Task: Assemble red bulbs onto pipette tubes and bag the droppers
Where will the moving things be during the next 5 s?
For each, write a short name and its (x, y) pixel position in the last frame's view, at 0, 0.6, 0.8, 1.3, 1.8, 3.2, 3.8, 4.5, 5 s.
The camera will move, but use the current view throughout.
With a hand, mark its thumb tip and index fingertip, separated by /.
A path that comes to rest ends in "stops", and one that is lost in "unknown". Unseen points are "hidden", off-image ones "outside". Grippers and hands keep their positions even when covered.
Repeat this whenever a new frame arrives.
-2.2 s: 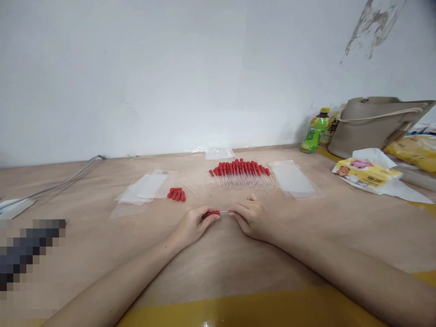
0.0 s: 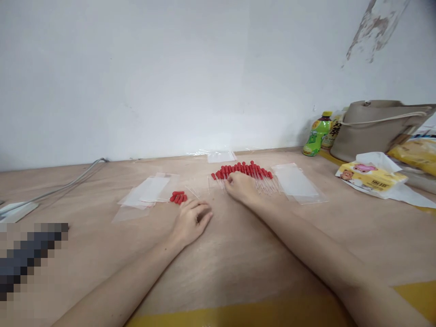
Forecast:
red rubber bulb: (178, 193) (179, 191) (182, 189) (217, 216) (219, 213) (218, 216) (216, 216) (218, 216) (238, 167)
clear glass pipette tube: hidden hidden (217, 185) (236, 203) (233, 211) (231, 215) (230, 216) (231, 217) (239, 179)
left hand: (210, 212)/(212, 209) (177, 191)/(173, 193) (180, 192)/(179, 192) (213, 219)/(213, 209) (219, 213)/(223, 213) (220, 219)/(223, 216) (220, 220)/(222, 217) (219, 219)/(222, 213) (216, 218)/(221, 212)
right hand: (228, 179)/(230, 182) (211, 183)/(212, 184) (218, 182)/(220, 182) (245, 208)/(236, 203) (240, 214)/(236, 213) (236, 215)/(235, 220) (238, 215)/(235, 219) (235, 217)/(238, 222) (236, 173)/(237, 179)

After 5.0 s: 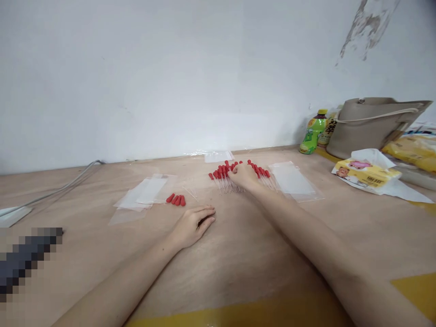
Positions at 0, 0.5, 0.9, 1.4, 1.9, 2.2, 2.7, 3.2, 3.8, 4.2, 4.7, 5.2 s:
red rubber bulb: (174, 200) (174, 200) (172, 199) (169, 198) (209, 214) (209, 212) (210, 210) (212, 216) (210, 214) (212, 220) (212, 216) (224, 166)
clear glass pipette tube: hidden hidden (193, 190) (205, 189) (229, 207) (226, 209) (224, 209) (225, 214) (224, 213) (225, 217) (225, 215) (225, 178)
left hand: (213, 219)/(219, 213) (209, 214)/(213, 211) (171, 196)/(171, 193) (169, 195)/(167, 196) (208, 213)/(211, 211) (210, 212)/(213, 212) (212, 211)/(214, 211) (214, 218)/(216, 219) (215, 217)/(218, 214) (217, 223)/(219, 220) (213, 216)/(215, 202) (187, 202)/(181, 191)
right hand: (233, 173)/(234, 179) (213, 180)/(216, 181) (194, 190)/(198, 187) (207, 191)/(210, 194) (241, 208)/(242, 209) (233, 211)/(230, 210) (232, 210)/(230, 212) (232, 213)/(229, 217) (231, 214)/(226, 214) (231, 216)/(228, 219) (229, 213)/(231, 215) (222, 173)/(225, 173)

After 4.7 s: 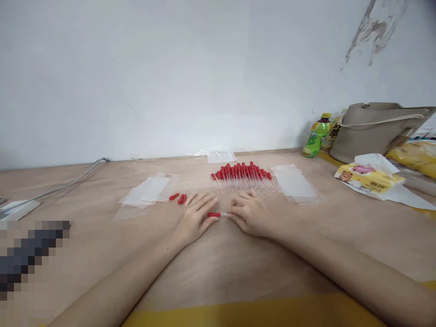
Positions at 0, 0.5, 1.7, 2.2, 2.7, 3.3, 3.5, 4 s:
red rubber bulb: (214, 214) (227, 167) hidden hidden hidden hidden hidden hidden
red rubber bulb: (185, 198) (185, 198) (188, 201) (188, 199) (209, 214) (211, 210) (213, 212) (214, 214)
clear glass pipette tube: (227, 214) (228, 179) hidden hidden hidden hidden hidden hidden
clear glass pipette tube: hidden hidden hidden (225, 201) (233, 212) (229, 209) (225, 207) (225, 215)
left hand: (215, 215)/(217, 201) (190, 201)/(184, 189) (195, 204)/(190, 192) (193, 201)/(188, 202) (206, 219)/(209, 211) (212, 213)/(217, 211) (213, 214)/(219, 210) (216, 216)/(219, 217)
right hand: (231, 212)/(233, 215) (224, 173)/(228, 173) (208, 181)/(210, 181) (229, 199)/(233, 199) (236, 214)/(238, 208) (235, 208)/(234, 210) (235, 211)/(226, 209) (234, 214)/(224, 214)

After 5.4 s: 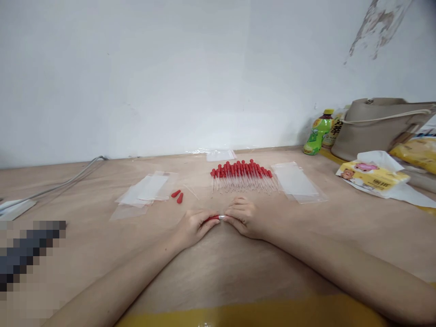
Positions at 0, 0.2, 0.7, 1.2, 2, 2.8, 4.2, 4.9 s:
red rubber bulb: (213, 218) (213, 218) (211, 214) (234, 169) hidden hidden hidden hidden
red rubber bulb: (176, 193) (176, 193) (176, 193) hidden hidden (177, 194) (213, 210) (213, 210)
clear glass pipette tube: (224, 217) (223, 218) (223, 213) (235, 181) hidden hidden hidden hidden
clear glass pipette tube: (192, 193) (192, 193) (192, 193) (190, 191) (188, 187) (223, 190) (226, 210) (227, 209)
left hand: (218, 221)/(221, 217) (217, 221)/(221, 217) (214, 217)/(217, 212) (188, 197)/(187, 188) (181, 198)/(184, 191) (176, 197)/(180, 186) (215, 212)/(218, 212) (216, 214)/(218, 208)
right hand: (225, 220)/(224, 220) (224, 219)/(223, 222) (226, 216)/(228, 217) (235, 180)/(236, 186) (190, 185)/(195, 185) (231, 196)/(224, 189) (233, 212)/(226, 211) (235, 209)/(231, 210)

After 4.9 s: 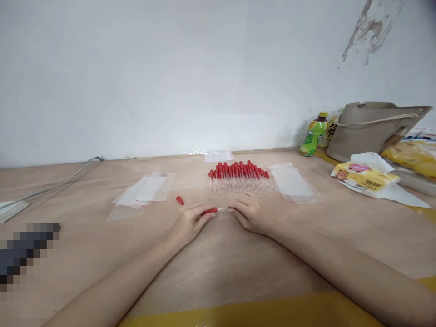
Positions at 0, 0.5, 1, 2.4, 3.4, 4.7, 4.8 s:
red rubber bulb: (180, 200) (180, 200) (180, 200) (180, 200) (176, 199) (212, 209) (213, 211)
left hand: (214, 214)/(216, 209) (216, 219)/(218, 217) (215, 217)/(218, 215) (213, 220)/(218, 207) (186, 199)/(180, 200) (214, 212)/(219, 210) (215, 213)/(220, 213)
right hand: (233, 209)/(229, 210) (229, 215)/(227, 218) (225, 214)/(227, 219) (216, 176)/(219, 179) (227, 209)/(230, 212) (229, 210)/(226, 212) (229, 211)/(226, 213)

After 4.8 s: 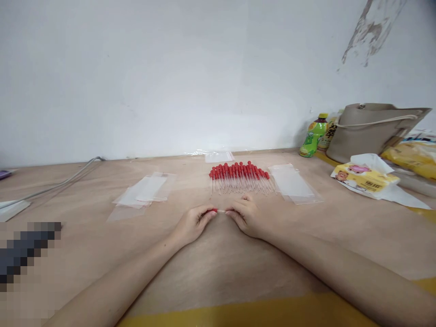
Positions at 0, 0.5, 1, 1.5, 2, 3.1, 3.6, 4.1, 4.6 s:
red rubber bulb: (213, 211) (214, 215) (210, 212) (210, 217) (211, 215) (225, 168) hidden hidden hidden
clear glass pipette tube: (223, 211) (225, 215) (224, 212) (224, 215) (223, 214) (225, 181) hidden hidden hidden
clear plastic bag: (163, 186) (163, 186) (163, 186) (163, 186) (163, 186) (163, 186) (163, 186) (164, 186) (179, 194)
right hand: (229, 211)/(226, 213) (229, 213)/(228, 216) (234, 211)/(231, 213) (230, 214)/(231, 221) (228, 212)/(232, 222) (221, 175)/(225, 178) (237, 219)/(228, 206) stops

